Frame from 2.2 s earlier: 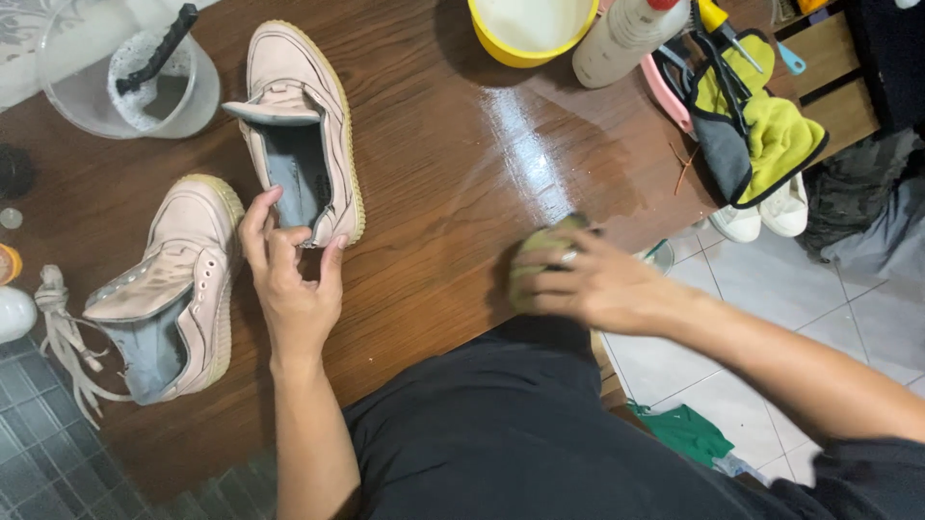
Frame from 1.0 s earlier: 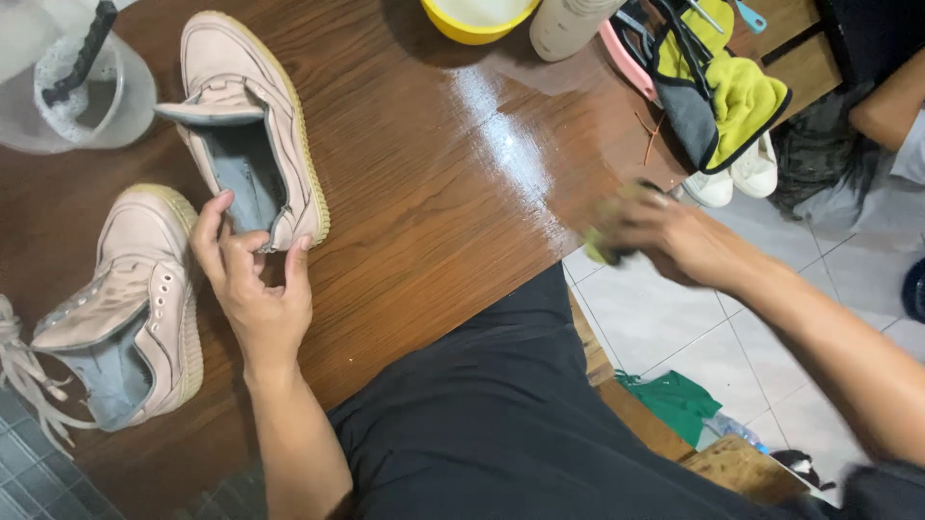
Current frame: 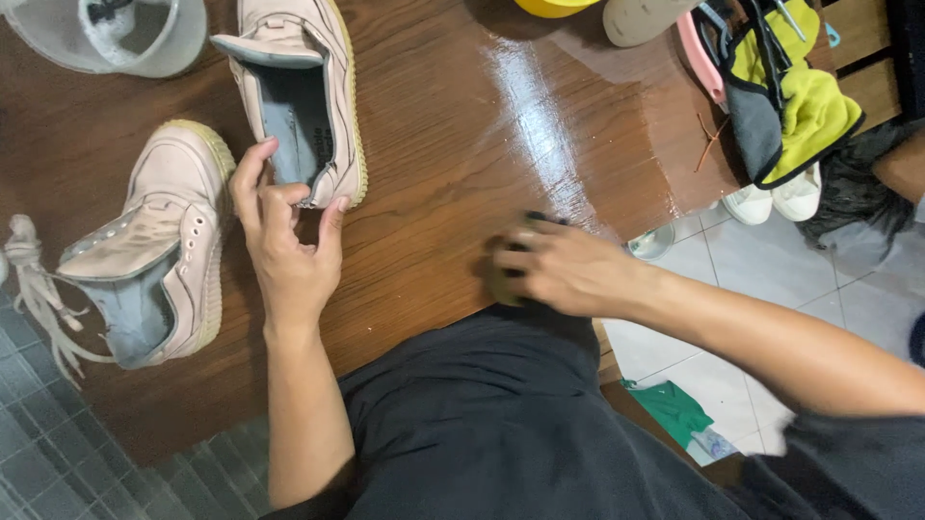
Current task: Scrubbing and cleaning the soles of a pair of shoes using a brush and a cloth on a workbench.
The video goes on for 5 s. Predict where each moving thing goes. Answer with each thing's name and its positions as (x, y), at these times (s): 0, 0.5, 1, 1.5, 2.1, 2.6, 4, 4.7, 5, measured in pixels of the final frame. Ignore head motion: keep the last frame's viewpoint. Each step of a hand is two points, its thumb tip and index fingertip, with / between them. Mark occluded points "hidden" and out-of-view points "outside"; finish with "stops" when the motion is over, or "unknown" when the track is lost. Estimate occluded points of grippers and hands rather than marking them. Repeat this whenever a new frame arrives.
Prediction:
green cloth with black trim: (515, 263) (694, 161) (736, 263) (543, 298) (609, 254) (525, 249) (760, 243) (632, 102) (632, 102)
left hand: (344, 197)/(307, 202) (343, 194)/(308, 204) (344, 194)/(309, 205) (342, 194)/(310, 204) (339, 198)/(307, 206) (340, 199)/(310, 205) (341, 201)/(312, 201) (233, 261)/(273, 249) (271, 275)/(179, 227)
right hand: (517, 284)/(515, 289) (737, 167)/(687, 138) (713, 284)/(750, 285) (578, 294)/(525, 301) (620, 267)/(581, 242) (525, 259)/(514, 279) (789, 250)/(744, 252) (504, 165)/(483, 128) (364, 219)/(342, 157)

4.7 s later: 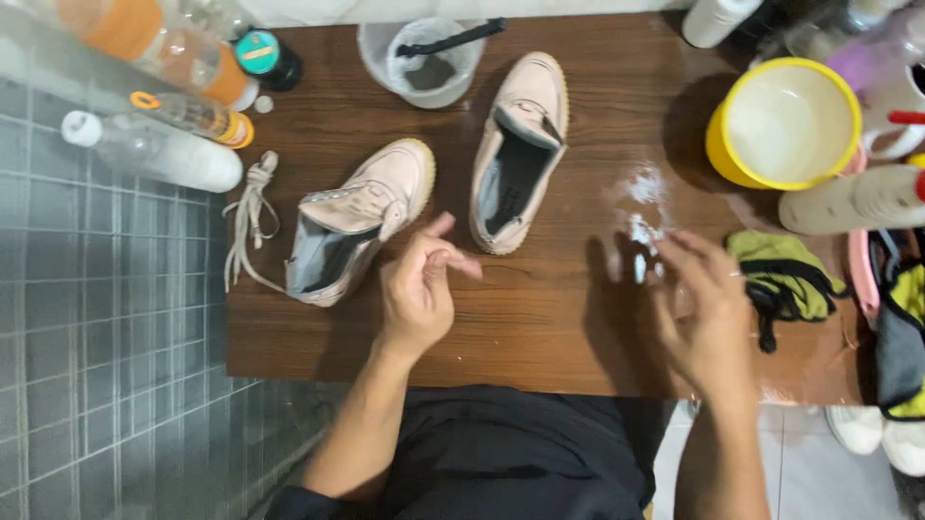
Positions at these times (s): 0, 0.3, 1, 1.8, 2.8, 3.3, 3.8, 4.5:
pale pink sneaker: (357, 221) (357, 221) (357, 221) (353, 216) (457, 203) (482, 182) (432, 188) (470, 222)
pale pink sneaker: (520, 152) (520, 152) (520, 152) (517, 152) (581, 141) (592, 159) (597, 171) (602, 144)
left hand: (439, 255)/(457, 259) (470, 279)/(431, 218) (280, 232)/(292, 142) (354, 283)/(258, 215) (364, 266)/(421, 267) (403, 263)/(460, 260) (376, 278)/(437, 268) (436, 278)/(426, 239)
right hand: (657, 280)/(655, 244) (544, 270)/(552, 220) (500, 336)/(439, 308) (470, 254)/(508, 189) (542, 233)/(600, 190) (633, 260)/(575, 221) (638, 281)/(569, 239) (589, 238)/(645, 177)

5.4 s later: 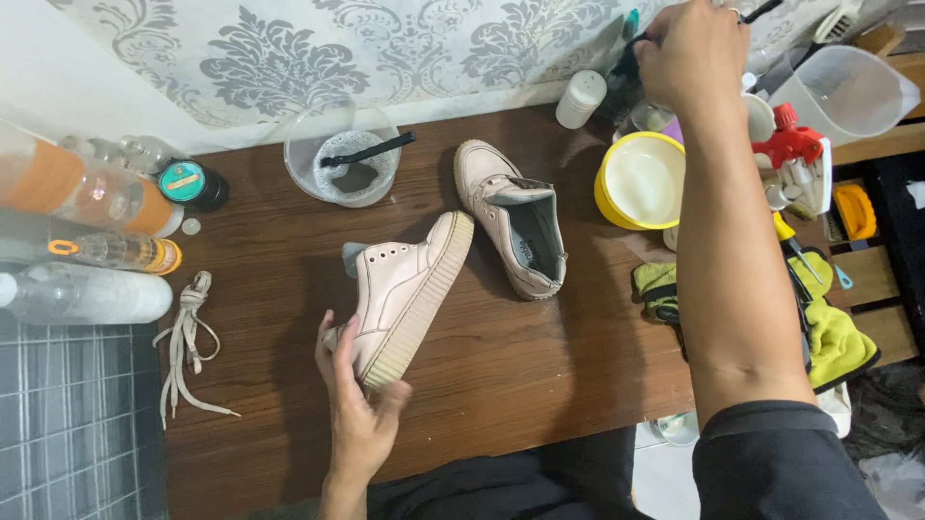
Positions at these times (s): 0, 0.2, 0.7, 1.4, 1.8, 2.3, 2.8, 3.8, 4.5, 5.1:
pale pink sneaker: (403, 298) (404, 300) (405, 295) (411, 293) (410, 295) (395, 387) (437, 420) (461, 425) (470, 440) (470, 435)
small black brush: hidden hidden hidden (726, 116) (632, 260) (513, 428) (530, 352) (524, 344) (533, 358) (537, 346)
left hand: (403, 380)/(353, 320) (429, 386)/(355, 323) (412, 369)/(368, 329) (407, 371)/(398, 341) (397, 371)/(385, 343) (378, 431)/(349, 335) (406, 419)/(413, 352) (435, 386)/(455, 353) (455, 410)/(472, 370) (455, 410)/(472, 371)
right hand: (642, 46)/(651, 41) (667, 21)/(670, 28) (633, 76)/(664, 48) (862, 58)/(766, 58) (697, 210)/(653, 206) (525, 420)/(497, 413) (511, 366)/(512, 359) (502, 366)/(515, 361) (507, 383)/(521, 377) (509, 381)/(519, 376)

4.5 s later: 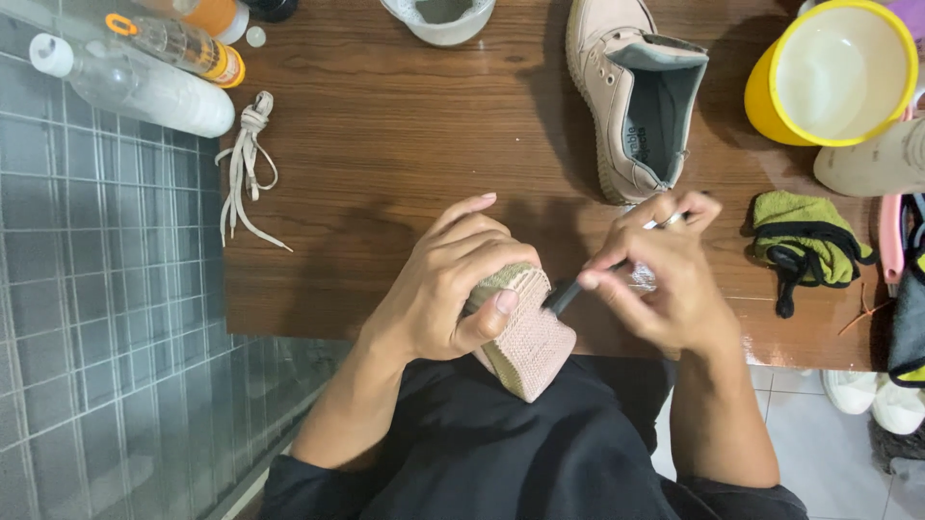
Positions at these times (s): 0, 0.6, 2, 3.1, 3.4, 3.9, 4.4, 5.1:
pale pink sneaker: (520, 332) (521, 327) (515, 319) (515, 327) (522, 330) (517, 323) (519, 324) (481, 283)
small black brush: (614, 264) (624, 252) (623, 215) (596, 240) (604, 230) (602, 246) (598, 250) (713, 270)
left hand: (513, 297)/(538, 259) (513, 297)/(538, 261) (473, 262)/(518, 250) (478, 261)/(532, 249) (485, 266)/(523, 264) (465, 256)/(519, 248) (466, 259)/(520, 252) (351, 239)/(412, 219)
right hand: (575, 285)/(592, 282) (579, 282)/(590, 280) (586, 238)/(607, 245) (546, 270)/(563, 270) (552, 267)/(567, 264) (556, 278)/(562, 282) (558, 281)/(564, 284) (719, 264)/(696, 274)

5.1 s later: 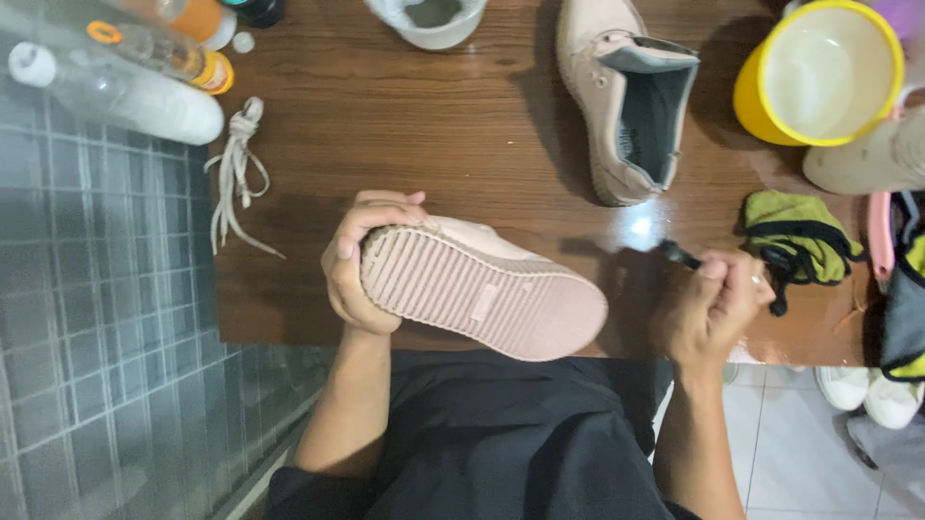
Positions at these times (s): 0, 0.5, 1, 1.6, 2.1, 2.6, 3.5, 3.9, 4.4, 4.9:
pale pink sneaker: (481, 292) (486, 344) (480, 330) (509, 270) (486, 262) (473, 260) (472, 261) (473, 262) (477, 264) (483, 270)
small black brush: (711, 272) (719, 261) (721, 262) (674, 187) (681, 201) stops
small black brush: hidden hidden hidden hidden hidden hidden outside outside outside (748, 239)
left hand: (349, 250)/(410, 228) (321, 294)/(398, 263) (329, 307)/(414, 269) (395, 207)/(441, 194) (369, 221)/(414, 197) (357, 227)/(397, 201) (356, 230)/(396, 205) (357, 230)/(398, 203) (361, 233)/(402, 205) (358, 237)/(413, 216)
right hand: (718, 266)/(694, 275) (719, 253)/(700, 267) (719, 254)/(700, 262) (677, 237)/(695, 194) (848, 271)/(844, 261) outside outside outside outside (742, 250)/(766, 210)

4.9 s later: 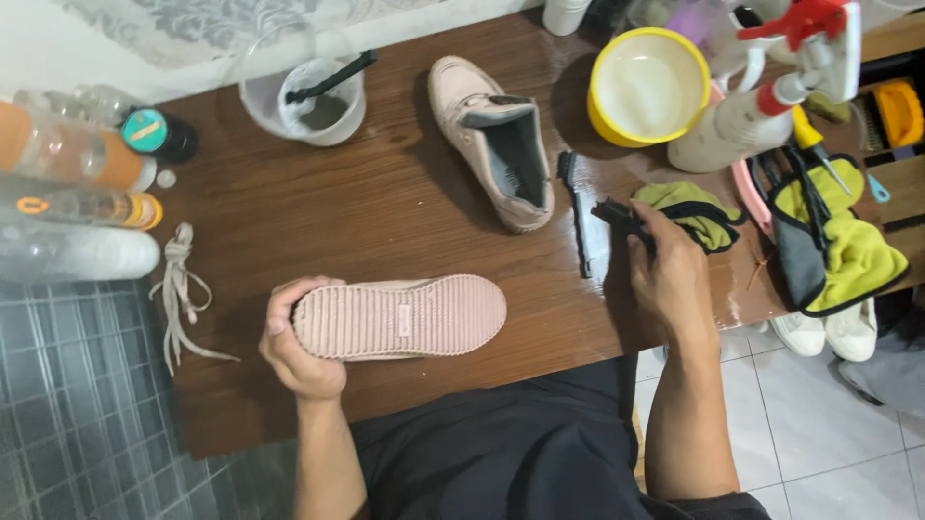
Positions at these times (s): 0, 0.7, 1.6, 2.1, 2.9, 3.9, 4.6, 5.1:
pale pink sneaker: (400, 318) (385, 366) (394, 362) (399, 361) (388, 346) (402, 365) stops
small black brush: (633, 228) (500, 295) (470, 271) (477, 267) (442, 250) (453, 281) (499, 252) (542, 264)
left hand: (272, 319)/(325, 288) (301, 316)/(362, 298) (345, 307)/(402, 296) (346, 307)/(405, 295) (322, 273)/(379, 265) (338, 297)/(393, 291) (337, 305)/(395, 297) (323, 309)/(385, 300)
right hand: (632, 239)/(637, 200) (490, 306)/(488, 302) (437, 317)/(443, 319) (451, 311)/(450, 317) (413, 283)/(421, 284) (428, 306)/(434, 309) (458, 274)/(464, 275) (530, 271)/(520, 267)

